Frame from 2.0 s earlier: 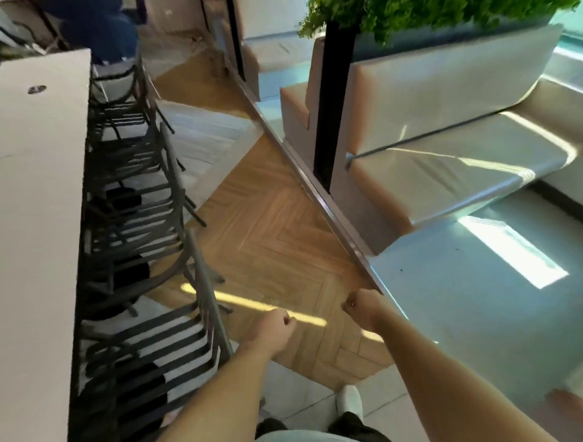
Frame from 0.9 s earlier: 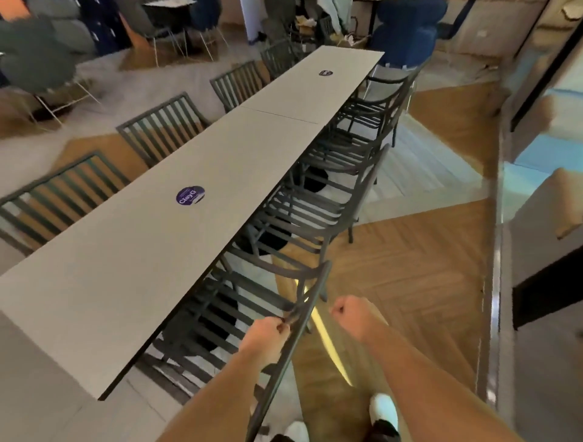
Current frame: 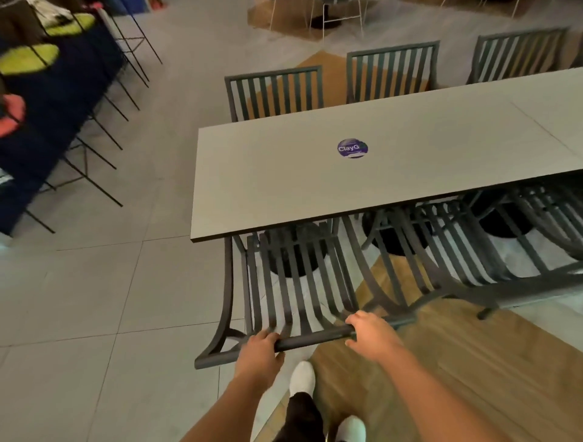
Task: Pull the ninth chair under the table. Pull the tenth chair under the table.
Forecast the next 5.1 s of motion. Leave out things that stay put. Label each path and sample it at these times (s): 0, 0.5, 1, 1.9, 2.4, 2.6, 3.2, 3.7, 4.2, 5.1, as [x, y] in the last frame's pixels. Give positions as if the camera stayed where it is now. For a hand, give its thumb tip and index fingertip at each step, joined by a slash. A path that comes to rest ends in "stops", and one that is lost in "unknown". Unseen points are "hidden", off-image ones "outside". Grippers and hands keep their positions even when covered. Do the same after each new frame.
dark gray slatted armchair: [296, 296] [300, 298] [303, 295] [306, 298] [280, 283] stops
dark gray slatted armchair: [455, 255] [455, 255] [455, 255] [455, 255] [455, 255] [455, 255] [455, 255] [455, 255] [465, 261] [469, 256]
left hand: [282, 350]/[280, 330] [243, 345]/[247, 342] [245, 324]/[253, 318] [274, 327]/[269, 309] [358, 285]/[350, 287] [411, 277]/[398, 284] [559, 286]/[541, 291] [558, 260]/[547, 270] outside/[559, 286] [535, 276]/[530, 273]
right hand: [345, 336]/[345, 318] [352, 323]/[349, 319] [349, 307]/[346, 302] [348, 309]/[348, 301] [393, 279]/[397, 287] [468, 280]/[469, 290] outside outside outside outside

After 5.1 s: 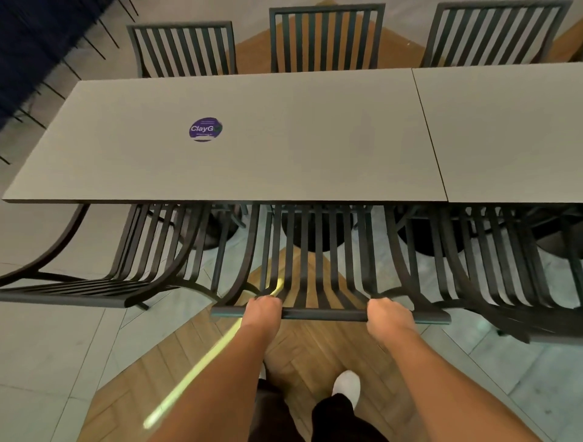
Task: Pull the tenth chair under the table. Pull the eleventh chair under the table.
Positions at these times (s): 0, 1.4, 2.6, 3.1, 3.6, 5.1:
dark gray slatted armchair: [319, 269] [307, 258] stops
dark gray slatted armchair: [501, 269] [501, 269] [501, 269] [500, 280] [510, 276] [493, 268]
left hand: [272, 313]/[277, 308] [406, 276]/[396, 280] outside outside/[563, 331] outside outside
right hand: [377, 315]/[374, 310] [485, 280]/[486, 289] outside outside outside outside

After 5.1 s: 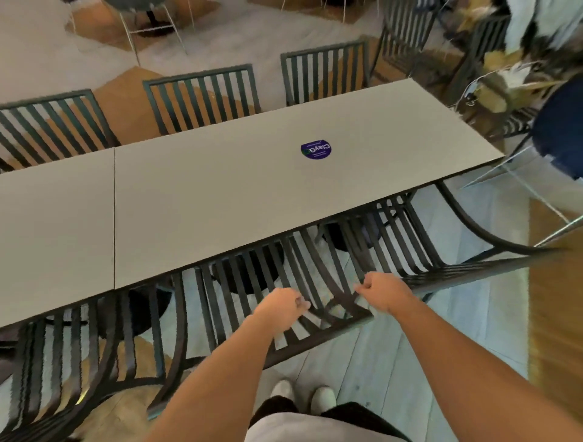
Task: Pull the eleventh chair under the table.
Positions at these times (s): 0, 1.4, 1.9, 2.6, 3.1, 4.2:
dark gray slatted armchair: [405, 246] [392, 259] [397, 254] [402, 250] [404, 245] outside
left hand: [306, 300]/[299, 308] [450, 288]/[439, 283] [453, 283]/[452, 278] [460, 271]/[457, 266] [504, 247]/[475, 249] [567, 153]/[553, 166]
right hand: [357, 285]/[369, 292] [500, 280]/[494, 269] [521, 263]/[512, 261] [523, 250]/[514, 248] [532, 243]/[516, 239] outside

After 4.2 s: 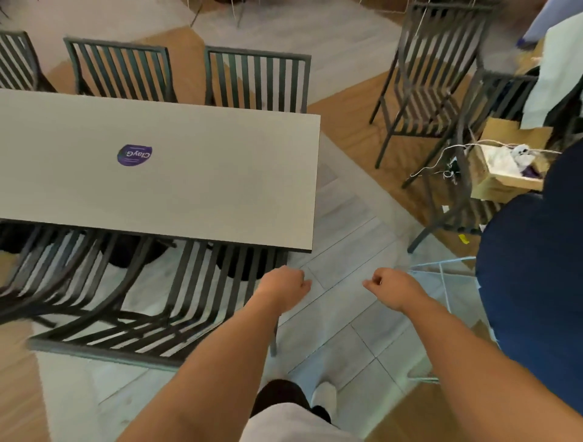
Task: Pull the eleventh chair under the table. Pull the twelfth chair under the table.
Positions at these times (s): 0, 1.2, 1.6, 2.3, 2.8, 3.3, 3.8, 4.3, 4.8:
dark gray slatted armchair: [258, 82] [258, 82] [258, 82] [258, 82] [258, 82] [258, 82] [258, 82] [257, 87] [256, 106]
left hand: [307, 277]/[294, 285] [343, 86]/[336, 99] [343, 53]/[340, 66] [284, 28]/[282, 40] [270, 30]/[270, 42] [263, 29]/[265, 42] [251, 39]/[253, 55] [258, 35]/[265, 53] [293, 62]/[285, 71]
right hand: [364, 280]/[375, 288] [376, 77]/[382, 80] [367, 38]/[374, 42] [299, 2]/[303, 6] [272, 7]/[274, 10] [247, 10]/[248, 13] [236, 25]/[232, 25] [234, 38]/[227, 48] [229, 57]/[230, 64]

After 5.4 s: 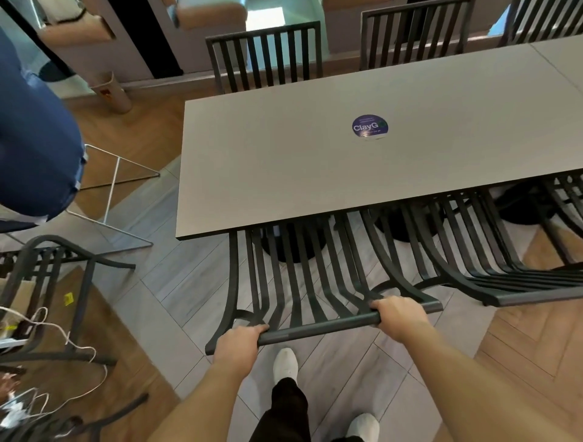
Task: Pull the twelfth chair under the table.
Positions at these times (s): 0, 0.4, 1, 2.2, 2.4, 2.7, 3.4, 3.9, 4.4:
dark gray slatted armchair: [308, 283] [303, 284] [297, 286] [273, 272] stops
dark gray slatted armchair: [474, 246] [474, 246] [474, 246] [474, 246] [474, 246] [474, 246] [489, 254] [495, 249] [494, 246]
left hand: [250, 336]/[267, 317] [246, 336]/[260, 317] [301, 328]/[292, 311] [516, 281]/[500, 285] [527, 277]/[511, 283] [550, 275]/[528, 282] [567, 302]/[538, 283] [581, 290]/[548, 273] outside/[563, 269]
right hand: [372, 317]/[369, 309] [363, 325]/[365, 314] [346, 322]/[356, 300] [582, 278]/outside outside outside outside outside outside

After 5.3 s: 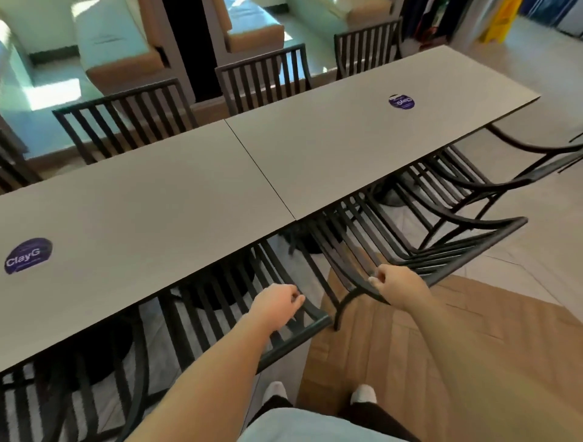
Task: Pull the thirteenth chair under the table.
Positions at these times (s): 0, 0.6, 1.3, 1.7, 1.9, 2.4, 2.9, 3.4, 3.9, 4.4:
dark gray slatted armchair: [383, 242] [383, 242] [383, 242] [381, 247] [377, 246] [374, 241] [372, 244] [373, 252] [368, 250] [368, 250]
left hand: [303, 295]/[299, 299] [406, 266]/[400, 272] [423, 252]/[415, 257] [462, 272]/[429, 270] [446, 275]/[425, 266] [434, 257]/[417, 249] [432, 261]/[412, 252] [458, 226]/[427, 226] [501, 181]/[494, 191] [551, 167]/[539, 172]
right hand: [371, 277]/[379, 284] [459, 245]/[466, 249] [464, 237]/[468, 239] [486, 255]/[473, 246] [482, 252]/[476, 248] [469, 233]/[461, 231] [466, 233]/[459, 231] [471, 214]/[464, 212] [524, 168]/[532, 173] [571, 151]/[569, 154]

